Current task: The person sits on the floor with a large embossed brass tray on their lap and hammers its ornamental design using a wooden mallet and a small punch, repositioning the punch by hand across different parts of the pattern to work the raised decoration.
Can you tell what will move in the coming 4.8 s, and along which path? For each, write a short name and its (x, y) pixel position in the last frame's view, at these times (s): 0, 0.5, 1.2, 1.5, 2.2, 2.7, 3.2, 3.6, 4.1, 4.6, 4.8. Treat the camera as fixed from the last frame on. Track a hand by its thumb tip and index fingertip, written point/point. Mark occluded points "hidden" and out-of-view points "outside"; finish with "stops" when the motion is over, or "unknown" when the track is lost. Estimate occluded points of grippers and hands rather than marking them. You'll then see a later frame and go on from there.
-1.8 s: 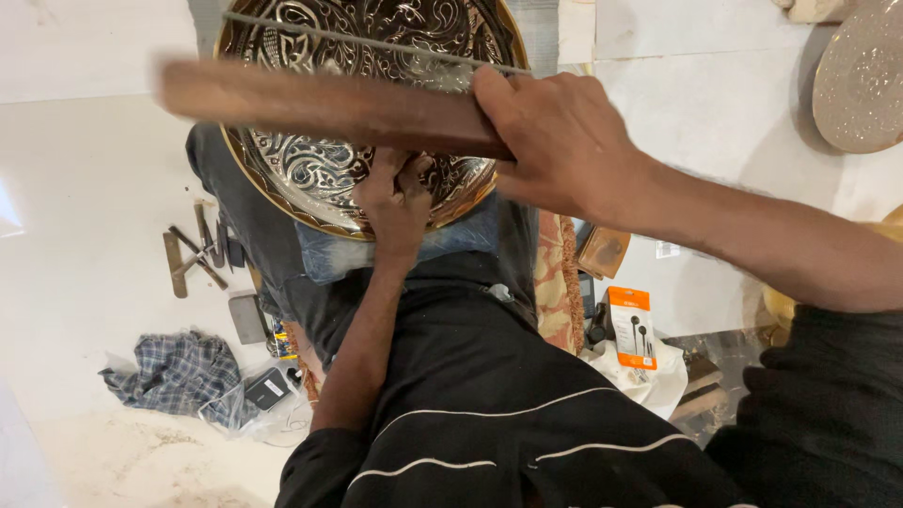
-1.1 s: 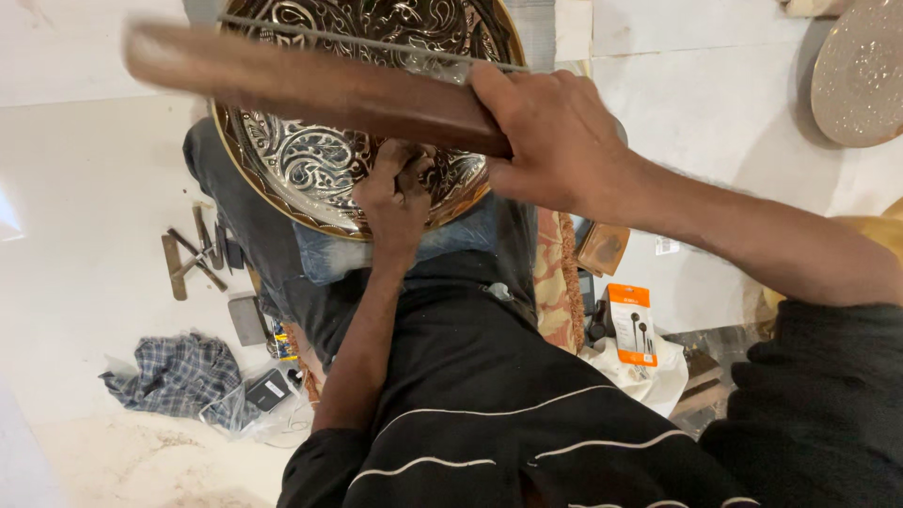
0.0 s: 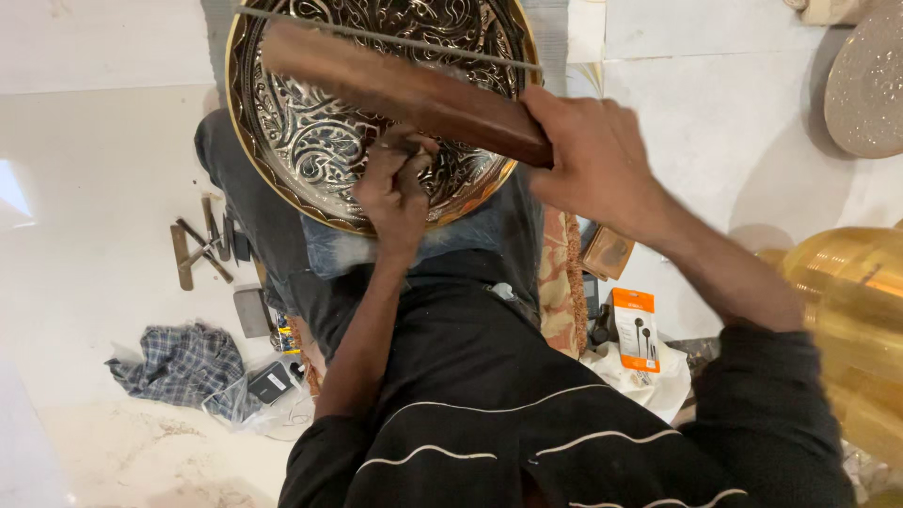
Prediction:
long wooden mallet: (426, 99) (558, 124) (437, 96) (404, 51) (434, 118) (437, 120) (438, 122) (449, 48) (427, 113) (591, 31) (622, 35)
small metal punch: (415, 150) (435, 144) (440, 152) (441, 142) (436, 163) (441, 164) (443, 165) (447, 151) (447, 162) (326, 171) (333, 170)
embossed brass tray: (381, 87) (381, 87) (381, 87) (381, 87) (381, 87) (381, 87) (381, 87) (381, 87) (381, 87) (393, 75) (396, 74)
left hand: (417, 156)/(421, 141) (441, 172)/(440, 130) (433, 162)/(441, 133) (428, 161)/(439, 129) (431, 166)/(436, 139) (434, 167)/(445, 147) (436, 169)/(444, 145) (434, 172)/(443, 138) (431, 173)/(441, 147) (343, 163)/(333, 142) (333, 177)/(323, 141)
right hand: (543, 170)/(541, 128) (522, 219)/(538, 203) (536, 146)/(522, 94) (521, 126)/(529, 92) (539, 137)/(531, 100) (540, 150)/(539, 109) (541, 150)/(539, 113) (518, 134)/(531, 96) (534, 153)/(536, 116) (533, 113)/(553, 100) (534, 139)/(553, 122)

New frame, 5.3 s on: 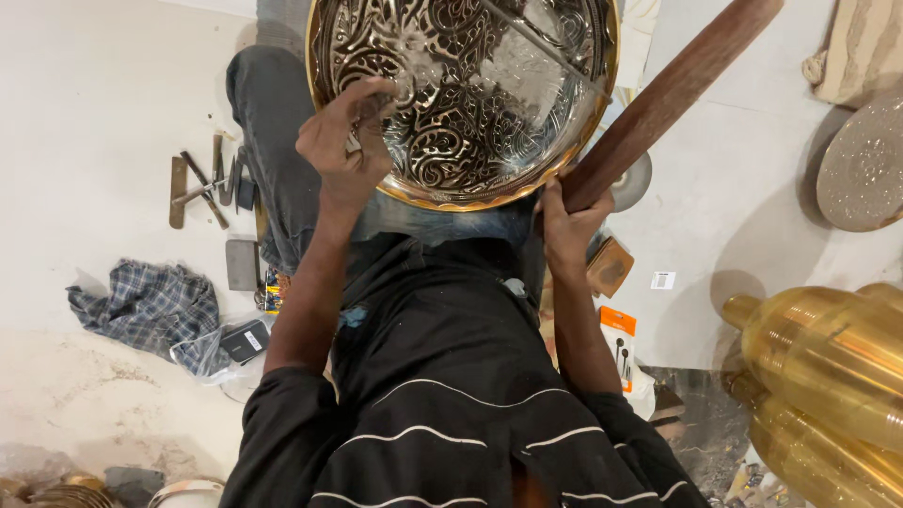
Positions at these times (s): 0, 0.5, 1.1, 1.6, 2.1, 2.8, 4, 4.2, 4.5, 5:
long wooden mallet: (660, 102) (621, 111) (571, 116) (602, 76) (618, 60) (553, 99) (571, 93) (605, 96) (587, 89) (572, 92)
small metal punch: (368, 113) (480, 127) (528, 128) (525, 128) (531, 120) (517, 132) (506, 119) (499, 114) (504, 125) (512, 125)
embossed brass tray: (461, 62) (473, 44) stops
left hand: (369, 98)/(376, 78) (475, 148)/(483, 112) (499, 148)/(526, 117) (493, 148)/(518, 116) (496, 145)/(521, 113) (492, 161)/(514, 120) (503, 144)/(512, 107) (498, 141)/(503, 102) (483, 144)/(503, 110) (489, 146)/(510, 115)
right hand: (550, 178)/(565, 174) (556, 185)/(569, 180) (580, 183)/(596, 162) (621, 151)/(643, 134) (622, 141)/(633, 128) (621, 153)/(622, 121) (587, 165)/(605, 157) (564, 170)/(576, 163) (571, 171)/(589, 160) (593, 160)/(618, 151)

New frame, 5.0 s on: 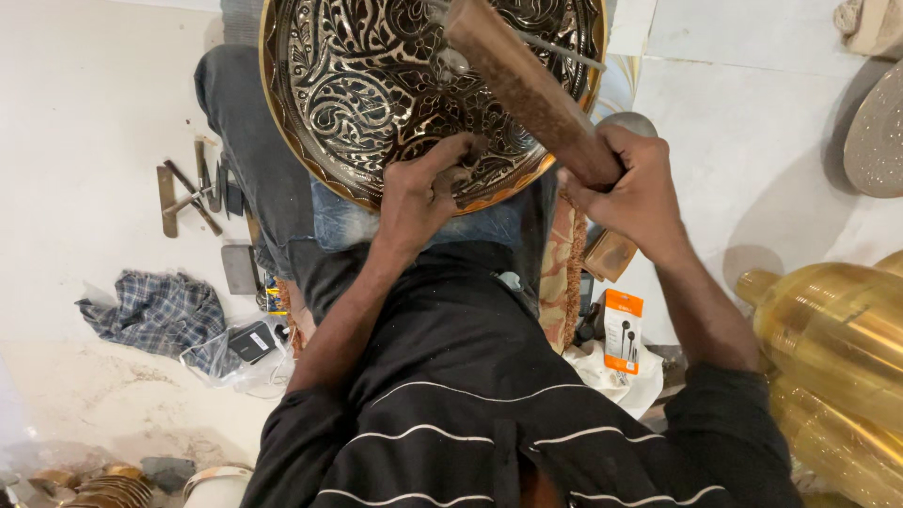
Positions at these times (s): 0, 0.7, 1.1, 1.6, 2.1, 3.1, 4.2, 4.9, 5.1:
long wooden mallet: (539, 106) (559, 127) (589, 107) (560, 144) (564, 138) (565, 141) (661, 71) (634, 96) (578, 131)
left hand: (455, 169)/(472, 139) (446, 169)/(466, 142) (441, 174)/(464, 138) (450, 183)/(460, 144) (438, 174)/(463, 141) (435, 178)/(462, 138) (453, 185)/(468, 146) (441, 173)/(465, 143) (442, 182)/(469, 147)
right hand: (565, 179)/(591, 168) (616, 183)/(618, 158) (615, 175)/(609, 159) (633, 187)/(638, 164) (639, 181)/(639, 160) (625, 183)/(629, 166) (612, 173)/(623, 166) (606, 170)/(619, 167) (606, 179)/(624, 170)

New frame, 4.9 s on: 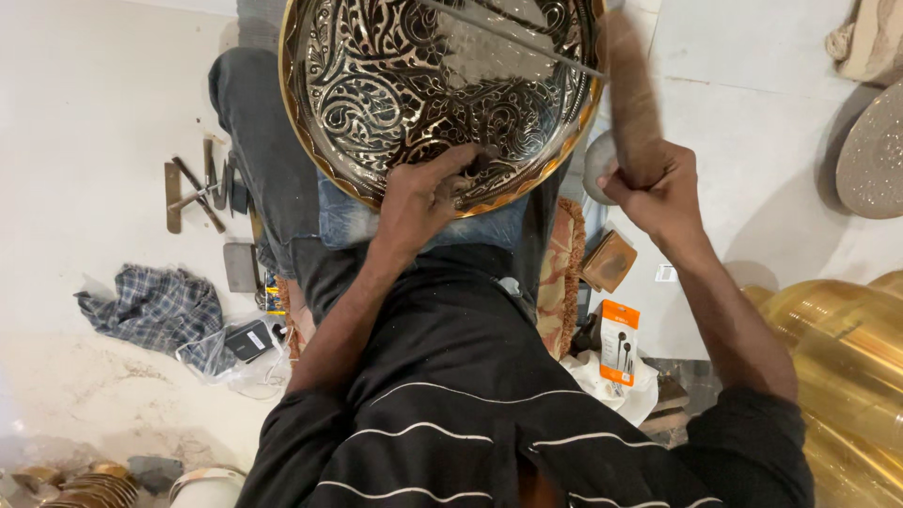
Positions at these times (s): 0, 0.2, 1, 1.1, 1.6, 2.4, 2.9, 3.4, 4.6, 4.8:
long wooden mallet: (635, 106) (580, 138) (649, 205) (644, 165) (506, 112) (510, 92) (505, 99) (499, 122) (493, 128) (478, 117)
small metal punch: (487, 154) (486, 152) (461, 137) (473, 139) (479, 152) (488, 146) (483, 151) (476, 156) stops
left hand: (448, 174)/(472, 145) (448, 182)/(476, 148) (464, 157)/(465, 112) (460, 162)/(472, 120) (455, 166)/(477, 140) (448, 173)/(475, 137) (451, 177)/(478, 137) (451, 173)/(473, 137) (452, 168)/(468, 136) (449, 179)/(468, 140)
right hand: (607, 175)/(619, 173) (606, 185)/(624, 177) (521, 216)/(545, 210) (527, 219)/(543, 211) (548, 193)/(561, 153) (583, 194)/(592, 153) (574, 189)/(583, 154) (571, 198)/(567, 159) (588, 185)/(596, 148) (572, 187)/(580, 151)

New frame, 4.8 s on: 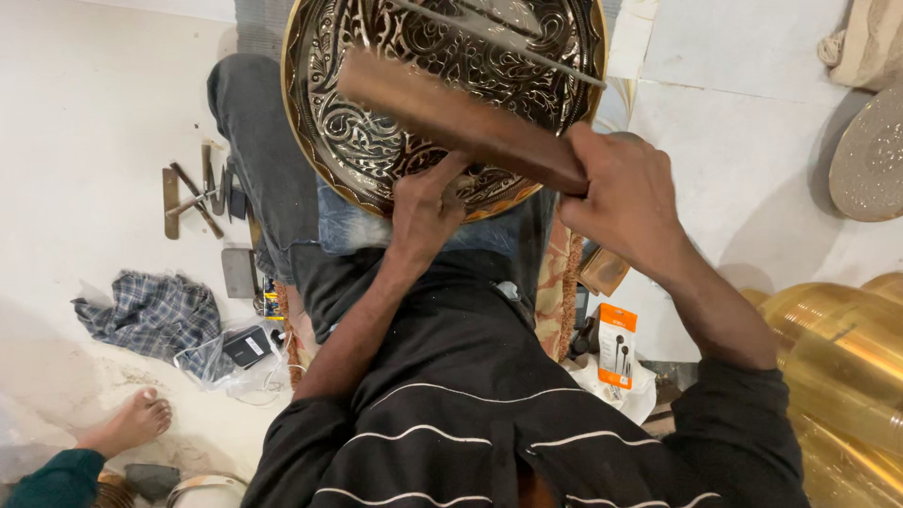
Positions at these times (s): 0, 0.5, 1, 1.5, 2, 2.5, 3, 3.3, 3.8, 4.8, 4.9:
long wooden mallet: (477, 127) (475, 136) (467, 144) (475, 138) (576, 80) (556, 95) (554, 139) (575, 119) (612, 94) (551, 149) (557, 132)
small metal punch: (470, 167) (464, 171) (459, 176) (463, 171) (464, 151) (496, 151) (482, 154) (495, 150) (495, 152) (480, 164) (488, 153)
left hand: (447, 187)/(466, 148) (449, 188)/(468, 145) (450, 187)/(469, 155) (447, 189)/(470, 147) (473, 174)/(470, 135) (460, 174)/(487, 143) stops
right hand: (570, 197)/(578, 161) (570, 196)/(577, 158) (563, 193)/(565, 152) (566, 193)/(571, 161) (540, 177)/(557, 156) (575, 173)/(598, 157) (632, 187)/(640, 165) (629, 185)/(635, 168) (639, 186)/(647, 172) (619, 188)/(633, 171) (621, 185)/(633, 166)

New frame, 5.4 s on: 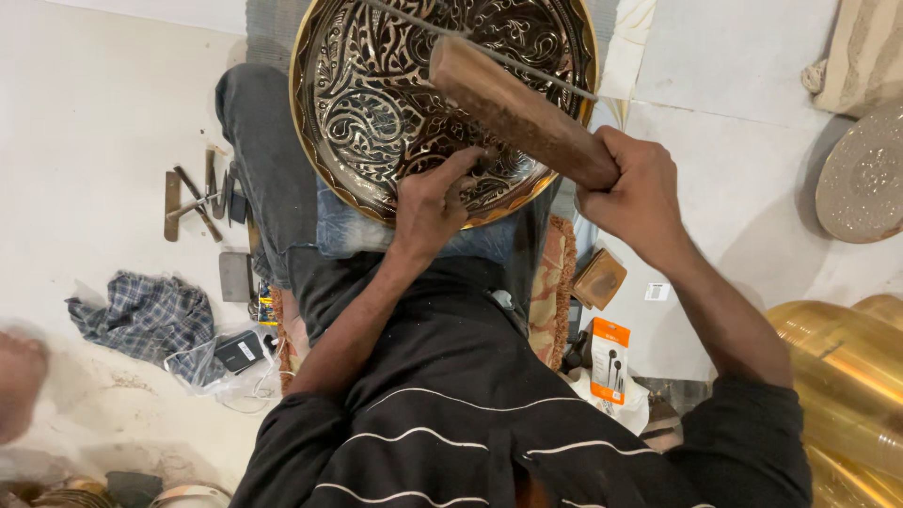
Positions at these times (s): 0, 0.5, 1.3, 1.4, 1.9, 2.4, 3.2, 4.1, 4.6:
long wooden mallet: (533, 121) (531, 112) (515, 117) (501, 138) (504, 136) (497, 137) (493, 144) (564, 159) (572, 155)
small metal punch: (488, 154) (488, 157) (480, 160) (468, 166) (471, 167) (470, 168) (468, 173) (505, 158) (498, 162)
left hand: (453, 183)/(476, 148) (449, 184)/(475, 151) (449, 188)/(472, 151) (450, 187)/(469, 152) (455, 181)/(469, 154) (450, 184)/(468, 151) (448, 187)/(466, 152) (474, 185)/(496, 151) (480, 181)/(497, 151)
right hand: (592, 189)/(599, 166) (583, 187)/(590, 166) (572, 183)/(575, 158) (577, 187)/(576, 161) (580, 184)/(580, 157) (569, 184)/(573, 158) (571, 197)/(570, 170) (580, 217)/(595, 190) (631, 196)/(637, 174)

